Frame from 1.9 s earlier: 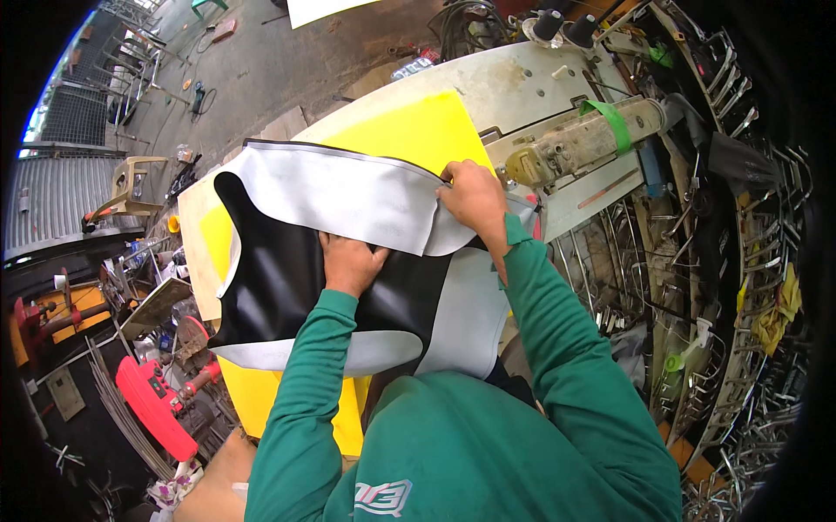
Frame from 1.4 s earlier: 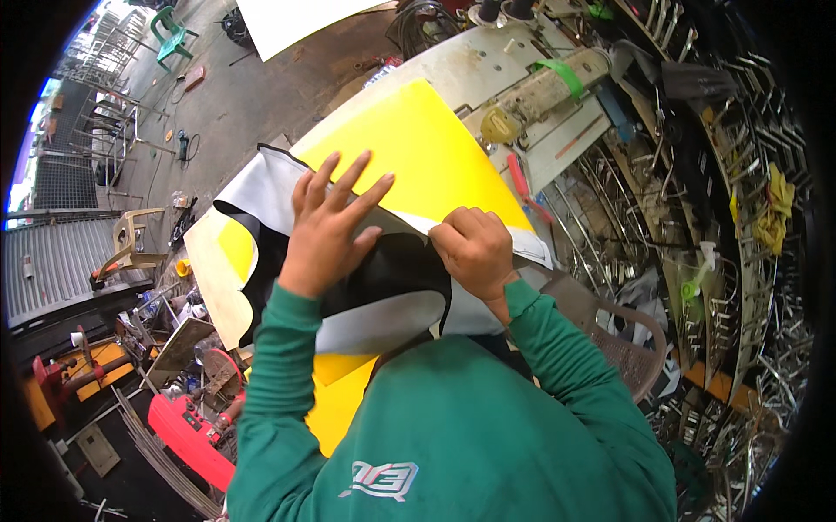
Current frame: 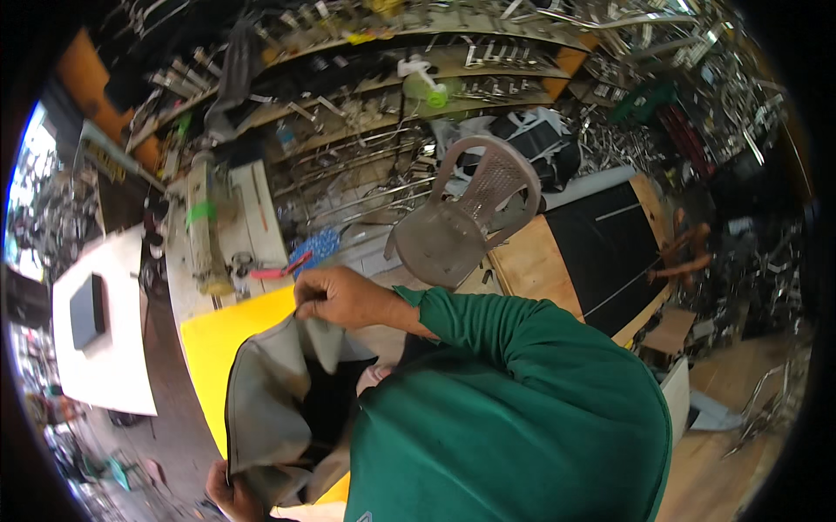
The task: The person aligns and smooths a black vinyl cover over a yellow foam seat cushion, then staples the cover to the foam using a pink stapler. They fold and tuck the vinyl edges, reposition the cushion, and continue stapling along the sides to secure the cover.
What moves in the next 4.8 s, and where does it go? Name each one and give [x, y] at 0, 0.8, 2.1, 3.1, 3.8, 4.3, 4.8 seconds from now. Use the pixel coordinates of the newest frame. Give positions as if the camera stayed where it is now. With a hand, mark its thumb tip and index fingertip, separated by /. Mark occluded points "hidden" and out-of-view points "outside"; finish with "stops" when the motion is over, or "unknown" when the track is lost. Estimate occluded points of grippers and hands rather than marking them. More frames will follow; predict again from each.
black and grey vinyl seat cover: [294, 398] [515, 214] [623, 150] hidden hidden hidden hidden
black and grey vinyl seat cover: hidden hidden hidden [461, 176] [555, 177] [616, 176] [647, 147]
brown plastic chair: [464, 219] [464, 219] [459, 218] [454, 222] [457, 225] [439, 216] [439, 216]
left hand: [244, 468]/[231, 458] [519, 192]/[518, 165] [478, 155]/[460, 139] [498, 151]/[475, 143] [489, 151]/[474, 136] [567, 174]/[561, 146] [602, 195]/[577, 169]
right hand: [301, 322]/[298, 308] [524, 218]/[522, 205] [641, 155]/[635, 155] [476, 193]/[473, 196] [581, 201]/[576, 194] [630, 196]/[617, 184] [666, 159]/[653, 149]

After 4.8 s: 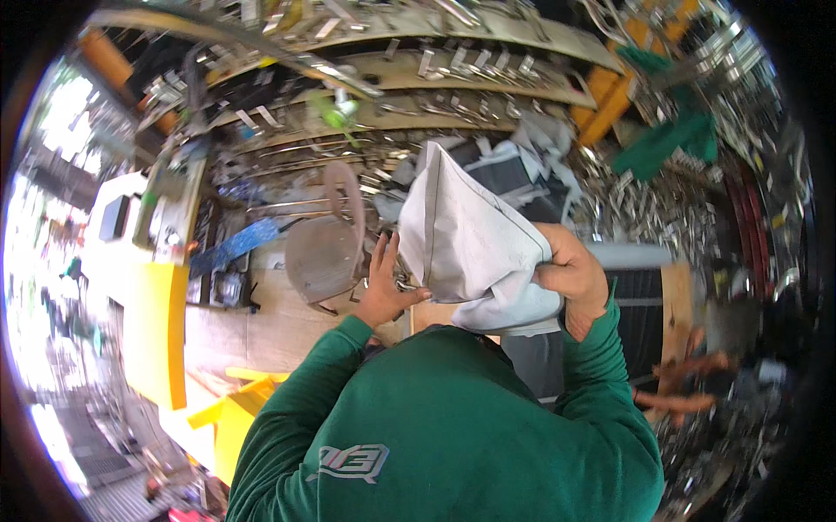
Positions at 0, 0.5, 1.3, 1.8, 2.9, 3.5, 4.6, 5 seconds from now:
black and grey vinyl seat cover: [470, 241] [255, 264] [87, 338] [66, 366] [161, 343] [98, 332] [150, 332] [148, 335]
left hand: [425, 292]/[397, 241] [292, 326]/[286, 315] [73, 411]/[73, 412] unknown
right hand: [537, 280]/[495, 248] [251, 260]/[198, 246] [70, 213]/[66, 210] [70, 277]/[70, 272] [185, 259]/[193, 259] [96, 226]/[98, 230] [190, 250]/[194, 251] [183, 242]/[186, 242]

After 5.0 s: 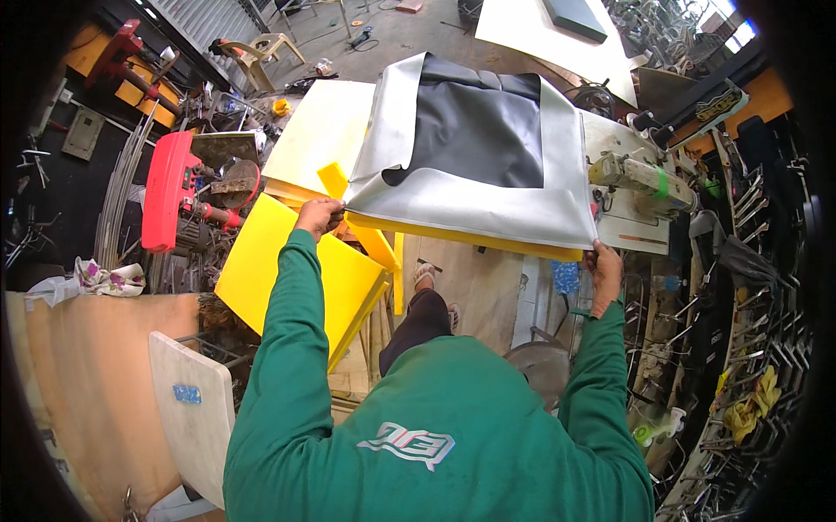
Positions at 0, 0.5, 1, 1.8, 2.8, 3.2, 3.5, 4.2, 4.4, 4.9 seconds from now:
left hand: [341, 203]/[342, 205] [344, 210]/[347, 214] [329, 201]/[332, 204] [341, 207]/[345, 209] [344, 201]/[342, 198] [375, 106]/[368, 104] [380, 90]/[380, 92] [369, 95]/[373, 95] stops
right hand: [597, 239]/[593, 241] [581, 246]/[580, 250] [569, 251]/[569, 254] [579, 250]/[577, 252] [584, 242]/[592, 246] [584, 137]/[588, 137] [577, 135]/[583, 140] [580, 133]/[578, 131] stops

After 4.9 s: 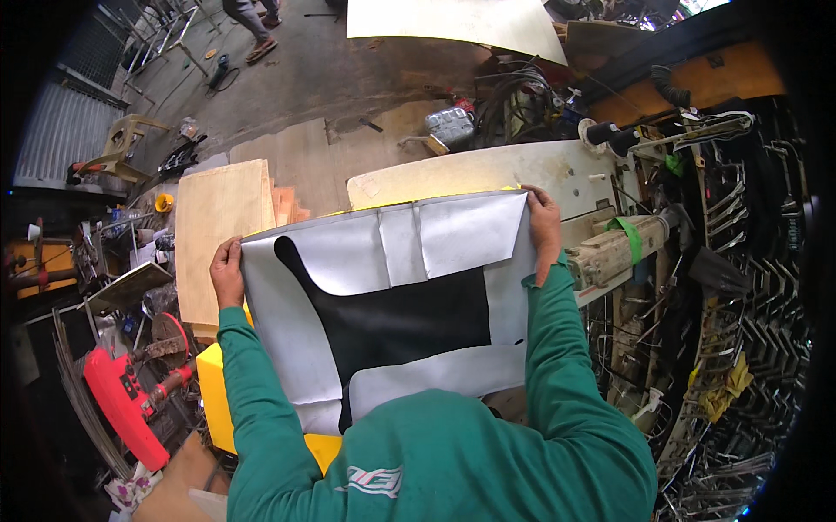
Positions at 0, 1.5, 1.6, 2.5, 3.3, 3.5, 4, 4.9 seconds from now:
black and grey vinyl seat cover: [392, 311] [393, 310] [391, 311] [397, 307] [409, 307] [409, 309] [402, 298] [404, 300]
left hand: [233, 243]/[239, 239] [234, 240]/[240, 237] [239, 241]/[242, 238] [234, 248]/[234, 235] [280, 389]/[279, 385] [272, 384]/[273, 382] [271, 381]/[275, 380] [325, 393]/[325, 390]
right hand: [529, 193]/[521, 186] [527, 190]/[524, 189] [526, 191]/[524, 189] [521, 218]/[540, 202] [531, 339]/[529, 339] [532, 338]/[531, 337] [527, 331]/[525, 328] [511, 345]/[507, 340]

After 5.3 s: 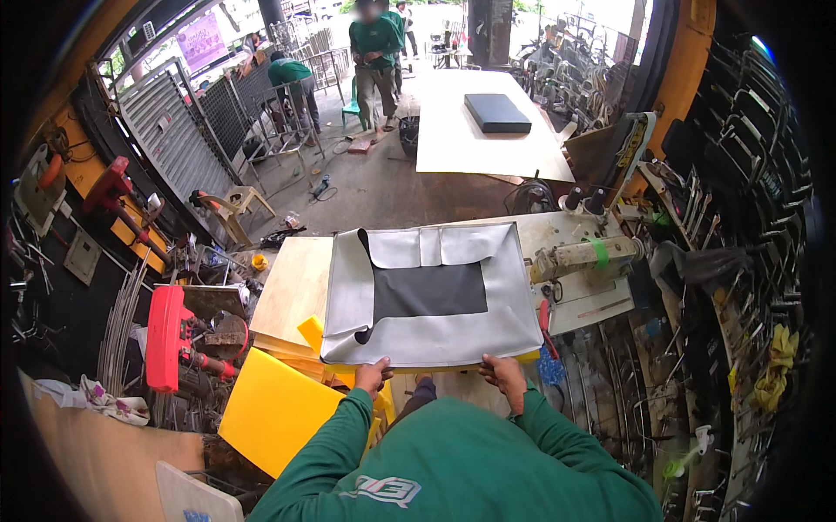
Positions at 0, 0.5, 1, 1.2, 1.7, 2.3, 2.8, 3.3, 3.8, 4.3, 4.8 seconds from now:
black and grey vinyl seat cover: [428, 295] [427, 296] [430, 298] [429, 300] [425, 298] [424, 316] [429, 296] [432, 299] [431, 310] [428, 322] [426, 322]
left hand: [388, 359]/[383, 363] [388, 358]/[388, 366] [352, 361]/[352, 366] [339, 365]/[338, 370] [324, 246]/[323, 250] [336, 249]/[344, 260] [413, 286]/[417, 279] [433, 307]/[439, 299] [440, 356]/[452, 331] [438, 361]/[454, 347] [439, 360]/[455, 348]
right hand: [484, 355]/[485, 359] [483, 355]/[482, 361] [515, 355]/[518, 357] [527, 358]/[528, 363] [517, 233]/[524, 231] [505, 242]/[511, 248] [440, 329]/[448, 318] [447, 336]/[448, 322] [443, 401]/[448, 402] [451, 395]/[457, 392] [452, 394]/[457, 389]

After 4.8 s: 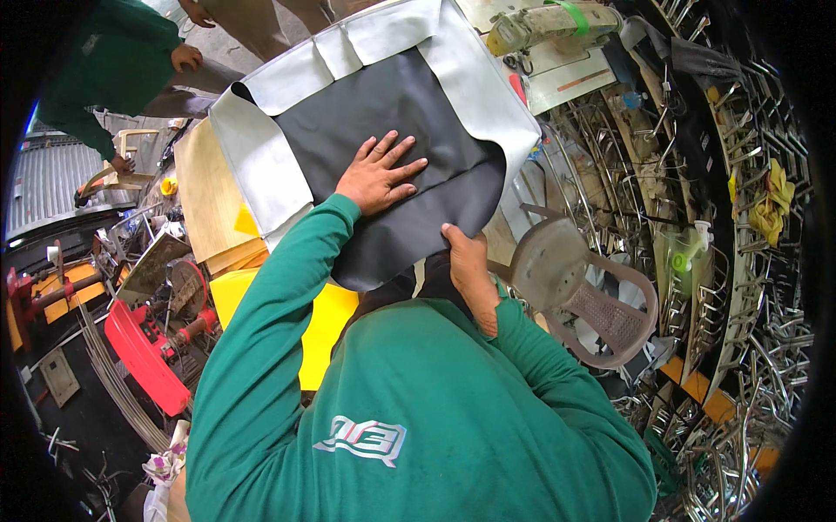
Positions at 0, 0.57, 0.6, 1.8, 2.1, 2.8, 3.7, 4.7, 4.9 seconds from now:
black and grey vinyl seat cover: [372, 146] [379, 144] [379, 144] [370, 118] [370, 117] [368, 119] [373, 141] stops
left hand: [411, 187]/[425, 164] [397, 192]/[421, 173] [396, 193]/[419, 174] [380, 181]/[393, 162] [384, 184]/[404, 169] [404, 194]/[422, 171] [410, 215]/[412, 170] [388, 226]/[394, 210] [388, 225]/[394, 214]
right hand: [445, 226]/[447, 215] [443, 222]/[443, 214] [438, 221]/[435, 207] [407, 194]/[401, 201] [407, 196]/[401, 205] [439, 191]/[449, 178] [439, 235]/[425, 233] [427, 169]/[394, 165] [426, 166]/[392, 160]

